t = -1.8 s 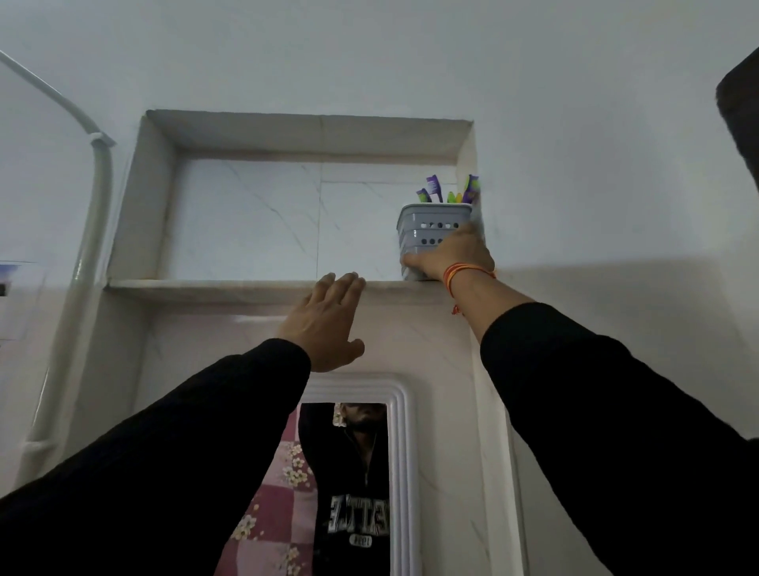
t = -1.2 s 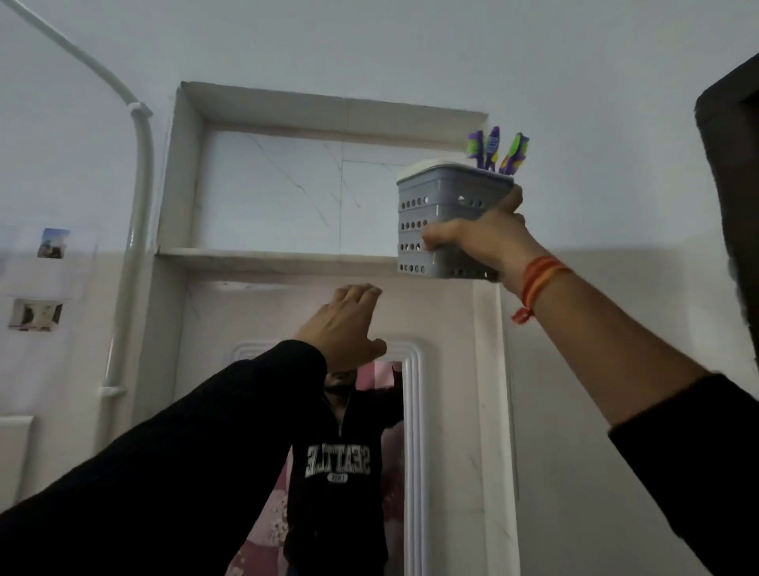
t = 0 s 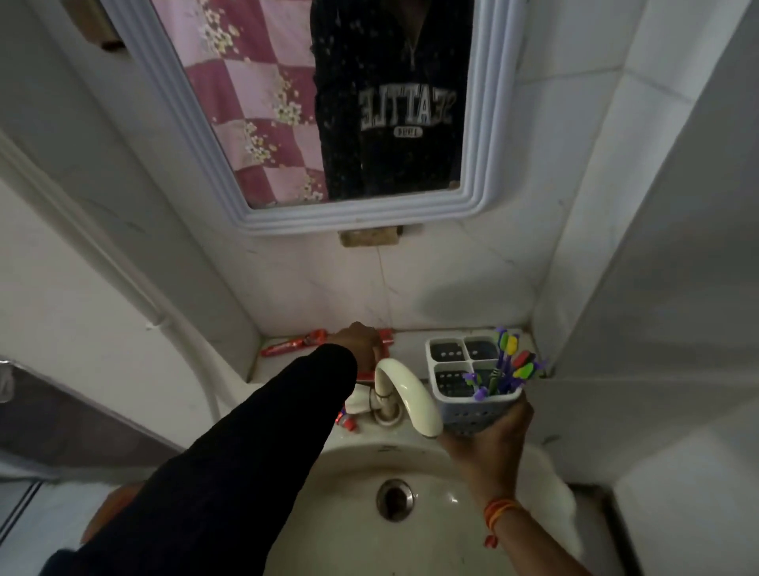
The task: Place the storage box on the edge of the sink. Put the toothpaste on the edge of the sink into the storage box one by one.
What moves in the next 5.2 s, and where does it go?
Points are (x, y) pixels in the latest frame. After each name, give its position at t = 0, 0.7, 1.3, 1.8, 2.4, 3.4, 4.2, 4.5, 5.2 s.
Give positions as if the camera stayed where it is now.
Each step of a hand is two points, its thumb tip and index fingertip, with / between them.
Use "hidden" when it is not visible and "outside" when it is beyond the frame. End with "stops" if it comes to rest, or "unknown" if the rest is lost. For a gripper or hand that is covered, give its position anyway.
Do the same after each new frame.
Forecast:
grey toothbrush storage box: (474, 382) (468, 394) (462, 401) (461, 402) (458, 398) (458, 398) (462, 404) (459, 403) (454, 398)
red toothpaste tube: hidden (393, 321) (477, 346) (471, 374) stops
small red toothpaste tube: hidden (355, 359) (361, 357) (365, 356) (398, 320) hidden hidden hidden hidden
red toothpaste tube: (383, 337) (383, 337) (383, 337) (383, 337) hidden (371, 345) (429, 380) (439, 382) (431, 376)
crumpled red toothpaste tube: (294, 343) (294, 343) (294, 343) (294, 343) (294, 343) (294, 343) (294, 343) (294, 343) (366, 341)
left hand: (372, 366)/(381, 363) (403, 332)/(399, 304) (472, 352)/(489, 334) (374, 350)/(366, 346) (408, 333)/(398, 315) (360, 346)/(364, 337) (436, 354)/(432, 354) (339, 350)/(341, 339) (328, 328)/(329, 326)
right hand: (430, 431)/(501, 383) (424, 446)/(489, 396) (444, 452)/(471, 404) (449, 456)/(461, 425) (443, 453)/(460, 423) (439, 453)/(463, 412) (445, 448)/(457, 430) (438, 455)/(455, 422) (441, 448)/(452, 439)

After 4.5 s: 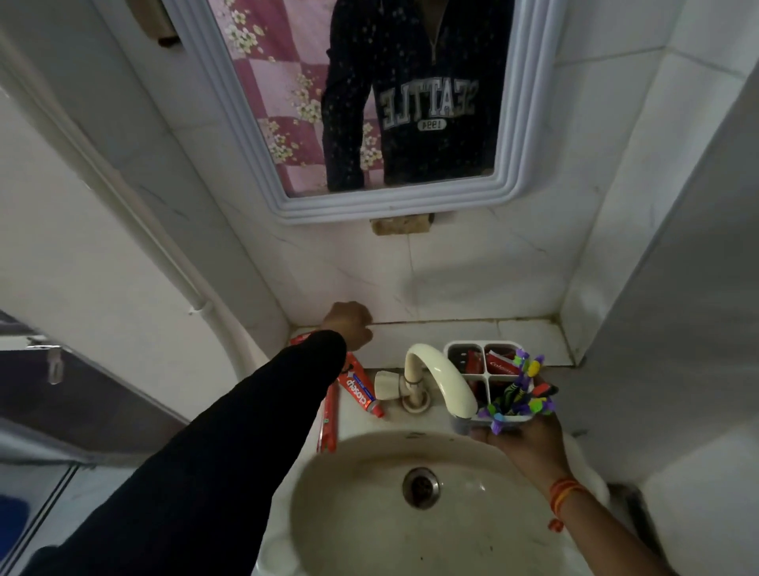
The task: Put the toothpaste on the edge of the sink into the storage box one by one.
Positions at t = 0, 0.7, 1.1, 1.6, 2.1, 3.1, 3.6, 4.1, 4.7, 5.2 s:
crumpled red toothpaste tube: (300, 340) (392, 324) (450, 315) (460, 356) (456, 355) (465, 360) (469, 362) (467, 363) hidden hidden
red and blue Closeup toothpaste tube: (359, 387) (359, 387) (359, 387) (359, 387) (358, 374) (490, 387) (482, 381) (481, 388) (479, 386) (480, 393)
long red toothpaste tube: (328, 419) (328, 419) (328, 419) (328, 419) (328, 419) (328, 419) (328, 419) (343, 404) (504, 367) (512, 390)
left hand: (367, 334)/(368, 325) (356, 312)/(357, 311) (442, 289)/(440, 282) (401, 338)/(397, 336) (361, 366)/(335, 349) (476, 367)/(462, 364) (353, 374)/(347, 369) (347, 413)/(333, 409) (463, 351)/(450, 334) (475, 357)/(476, 346)
right hand: (467, 436)/(484, 405) (470, 429)/(481, 420) (470, 432)/(483, 411) (473, 433)/(486, 409) (469, 431)/(485, 423) (469, 440)/(496, 391) (484, 427)/(497, 401) (487, 437)/(509, 408) (488, 441)/(505, 392) (487, 444)/(502, 393)

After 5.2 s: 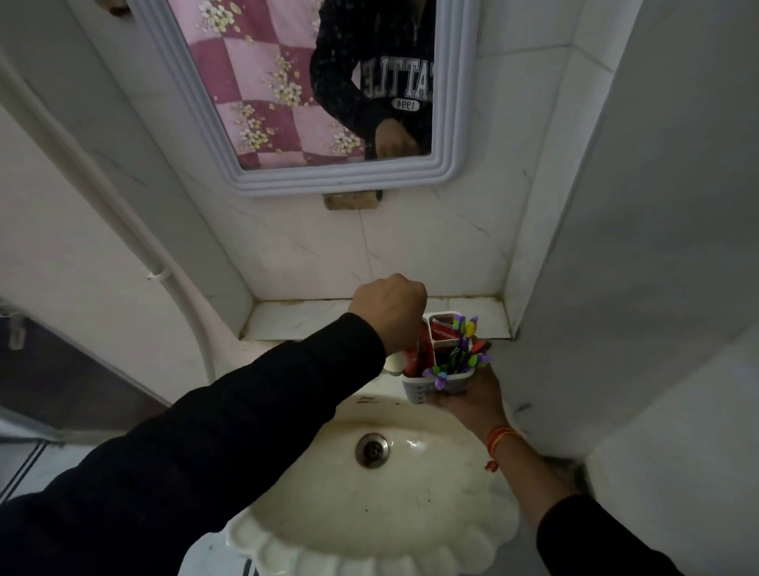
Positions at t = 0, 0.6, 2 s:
grey toothbrush storage box: (436, 357) (428, 358) (474, 301)
red toothpaste tube: (444, 330) (437, 331) (488, 271)
red and blue Closeup toothpaste tube: (417, 356) (412, 363) (456, 290)
long red toothpaste tube: (423, 340) (419, 350) (469, 287)
left hand: (407, 320)/(411, 311) (413, 330)/(404, 324) (439, 304)/(432, 292)
right hand: (426, 405)/(444, 361) (422, 397)/(441, 340) (479, 334)/(484, 330)

